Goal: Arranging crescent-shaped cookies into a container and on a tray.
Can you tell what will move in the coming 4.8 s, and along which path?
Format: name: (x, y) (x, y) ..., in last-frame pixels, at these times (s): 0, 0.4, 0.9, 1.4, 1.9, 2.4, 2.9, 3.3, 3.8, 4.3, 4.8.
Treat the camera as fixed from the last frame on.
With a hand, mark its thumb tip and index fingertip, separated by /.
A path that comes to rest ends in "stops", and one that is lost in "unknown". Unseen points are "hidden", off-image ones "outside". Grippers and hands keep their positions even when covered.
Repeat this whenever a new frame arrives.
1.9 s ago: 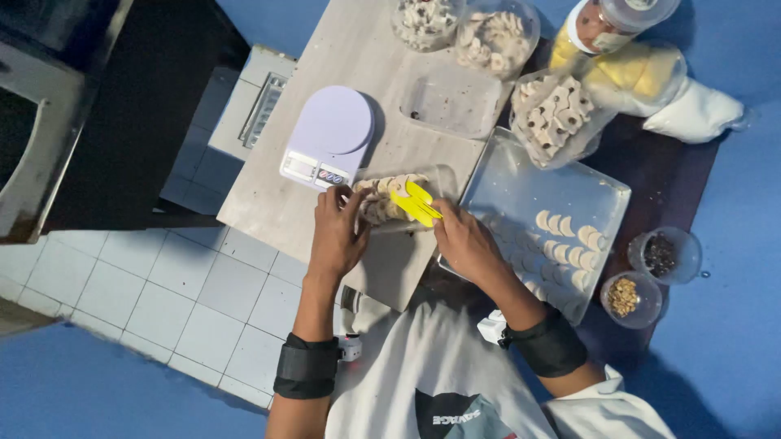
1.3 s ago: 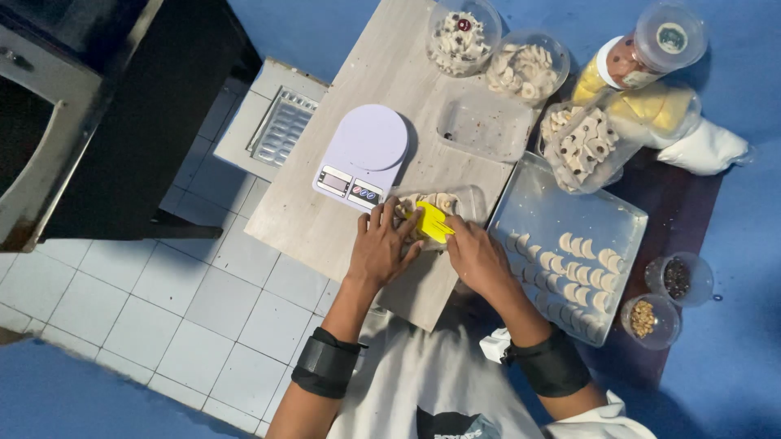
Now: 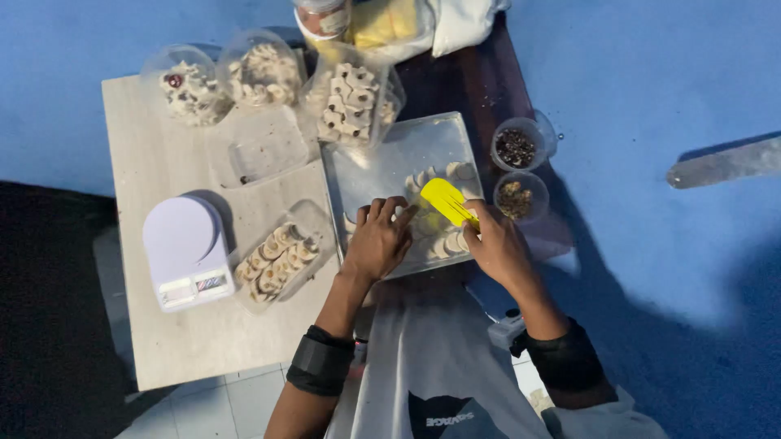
yellow plastic spatula: (449, 202) (539, 203) (524, 202) (526, 205) (528, 200) (513, 204) (508, 209) (512, 208) (461, 195) (430, 192) (434, 193)
left hand: (409, 238)/(415, 207) (483, 233)/(497, 204) (502, 222)/(501, 194) (504, 218)/(502, 193) (457, 209)/(461, 183) (476, 231)/(482, 205) (483, 223)/(485, 191) (485, 218)/(489, 190) (394, 211)/(396, 183) (402, 222)/(406, 185) (402, 222)/(410, 184)
right hand: (465, 225)/(468, 205) (556, 229)/(554, 207) (542, 225)/(541, 219) (538, 223)/(541, 210) (542, 221)/(549, 204) (528, 222)/(530, 208) (525, 227)/(528, 212) (527, 227)/(530, 212) (479, 214)/(478, 197) (449, 211)/(445, 193) (452, 212)/(449, 195)

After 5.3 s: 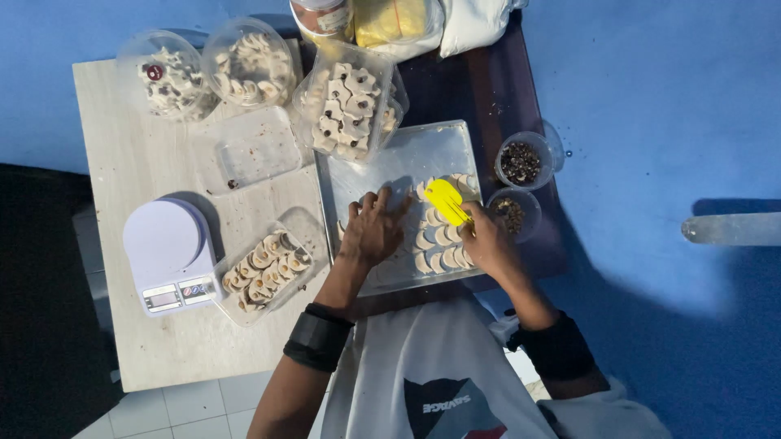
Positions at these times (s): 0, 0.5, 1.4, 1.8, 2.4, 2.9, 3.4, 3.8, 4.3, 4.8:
yellow plastic spatula: (448, 202) (443, 197) (448, 200) (457, 202) (442, 201) (452, 202) (457, 206) (455, 214) (431, 199) (422, 202)
left hand: (399, 232)/(410, 193) (406, 235)/(407, 189) (417, 229)/(424, 188) (414, 226)/(421, 191) (414, 232)/(410, 194) (416, 233)/(418, 198) (421, 227)/(420, 189) (409, 220)/(403, 182) (405, 219)/(396, 193) (398, 227)/(391, 196)
right hand: (465, 225)/(464, 205) (464, 222)/(459, 201) (463, 225)/(462, 204) (474, 227)/(472, 206) (462, 227)/(457, 205) (469, 227)/(465, 207) (473, 229)/(470, 209) (472, 236)/(469, 217) (460, 226)/(447, 205) (442, 224)/(435, 202)

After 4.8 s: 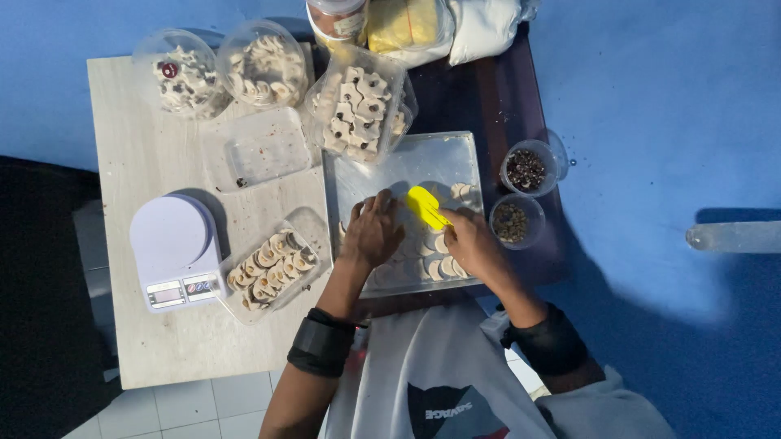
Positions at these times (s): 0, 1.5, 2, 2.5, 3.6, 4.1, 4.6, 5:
yellow plastic spatula: (427, 207) (289, 258) (239, 291) (255, 283) (454, 208) (451, 219) (437, 211) (396, 222)
crescent-shaped cookie: hidden (262, 259) (215, 295) hidden hidden hidden hidden hidden
crescent-shaped cookie: hidden (427, 195) (427, 195) (427, 195) (427, 195) (427, 195) (401, 202) (375, 209)
left hand: (402, 231)/(395, 201) (226, 311)/(214, 278) (247, 327)/(227, 296) (244, 324)/(225, 295) (425, 238)/(421, 208) (420, 232)/(413, 200) (418, 215)/(422, 186) (352, 239)/(362, 202)
right hand: (447, 229)/(440, 208) (319, 269)/(304, 252) (264, 301)/(248, 284) (288, 292)/(272, 274) (475, 233)/(466, 213) (469, 242)/(465, 224) (452, 232)/(450, 216) (421, 243)/(411, 221)

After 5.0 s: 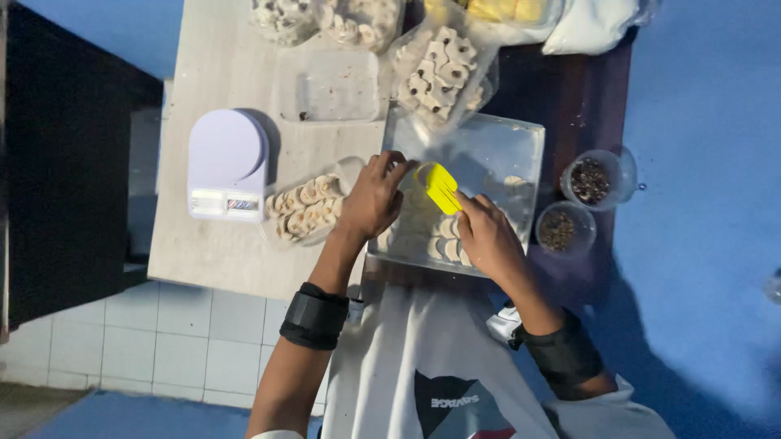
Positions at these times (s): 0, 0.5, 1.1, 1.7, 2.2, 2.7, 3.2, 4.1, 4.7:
yellow plastic spatula: (442, 189) (284, 209) (268, 207) (286, 203) (395, 192) (566, 231) (554, 241) (545, 241) (536, 232)
crescent-shaped cookie: (422, 174) (268, 202) hidden hidden hidden hidden hidden hidden hidden
left hand: (394, 194)/(415, 161) (244, 263)/(236, 229) (257, 247)/(253, 211) (266, 243)/(259, 212) (350, 227)/(356, 189) (492, 250)/(513, 226) (509, 256)/(525, 233) (495, 259)/(513, 231) (494, 244)/(508, 213)
right hand: (460, 215)/(456, 192) (312, 221)/(302, 205) (296, 216)/(282, 200) (316, 216)/(308, 199) (421, 219)/(418, 196) (579, 263)/(585, 244) (569, 266)/(565, 257) (555, 267)/(560, 253) (542, 256)/(550, 245)

